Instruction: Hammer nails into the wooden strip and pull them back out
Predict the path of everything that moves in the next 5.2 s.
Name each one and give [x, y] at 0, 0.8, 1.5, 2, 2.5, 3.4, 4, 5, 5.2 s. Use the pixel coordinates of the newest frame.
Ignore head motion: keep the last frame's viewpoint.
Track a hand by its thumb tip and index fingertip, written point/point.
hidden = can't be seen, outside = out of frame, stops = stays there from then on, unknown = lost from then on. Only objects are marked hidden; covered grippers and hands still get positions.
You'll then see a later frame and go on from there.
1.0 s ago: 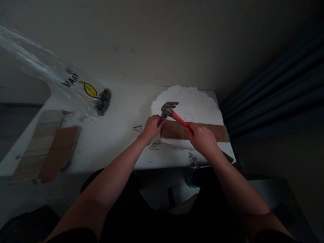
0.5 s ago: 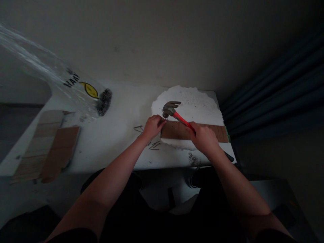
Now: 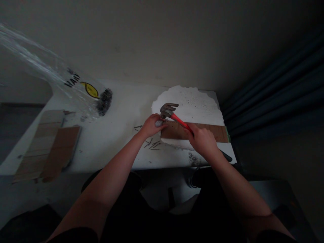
claw hammer with red handle: [175, 117] [176, 122] [178, 121] [176, 122] [182, 117] [191, 115] stops
left hand: [166, 126]/[164, 122] [167, 125]/[164, 122] [166, 126]/[163, 122] [167, 127]/[161, 113] [165, 122]/[161, 116] [150, 143]/[148, 140] [150, 144]/[151, 141] unknown
right hand: [186, 130]/[187, 127] [186, 133]/[188, 131] [185, 133]/[187, 131] [184, 133]/[186, 131] [189, 129]/[190, 127] [196, 125]/[198, 126] stops

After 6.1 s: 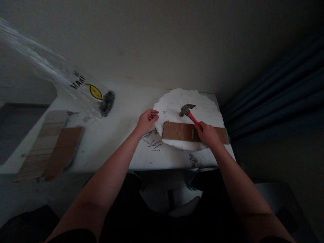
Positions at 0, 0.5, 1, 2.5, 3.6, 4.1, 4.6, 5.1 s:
claw hammer with red handle: [192, 117] [192, 116] [192, 117] [190, 116] [184, 115] stops
thin metal nail: [156, 117] [166, 121] stops
left hand: [157, 118]/[157, 114] [166, 121]/[166, 120] [166, 121]/[166, 120] stops

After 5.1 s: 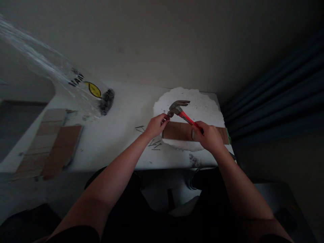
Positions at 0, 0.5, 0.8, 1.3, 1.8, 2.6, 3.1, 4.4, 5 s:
claw hammer with red handle: [184, 115] [184, 115] [184, 115] [184, 115] [187, 99] [183, 116] [180, 117] [182, 115] [182, 114]
left hand: [168, 121]/[168, 120] [168, 121]/[168, 120] [168, 121]/[168, 120] [168, 122]/[168, 121] [168, 122]/[168, 121] [169, 122]/[167, 120] [169, 123]/[166, 113] stops
right hand: [194, 127]/[193, 126] [194, 127]/[193, 126] [194, 127]/[193, 126] [194, 128]/[193, 127] [198, 114]/[198, 114] [195, 131]/[195, 130] stops

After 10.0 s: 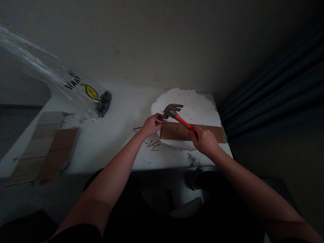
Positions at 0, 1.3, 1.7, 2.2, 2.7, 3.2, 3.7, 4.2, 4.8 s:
thin metal nail: hidden hidden hidden hidden hidden hidden [154, 118] [165, 118] [167, 119]
left hand: [160, 124]/[164, 120] [159, 124]/[164, 119] [160, 124]/[164, 119] [165, 123]/[165, 120] [151, 138]/[149, 136] [151, 141]/[150, 138] [155, 120]/[156, 117] [165, 120]/[165, 118] [166, 120]/[167, 119]

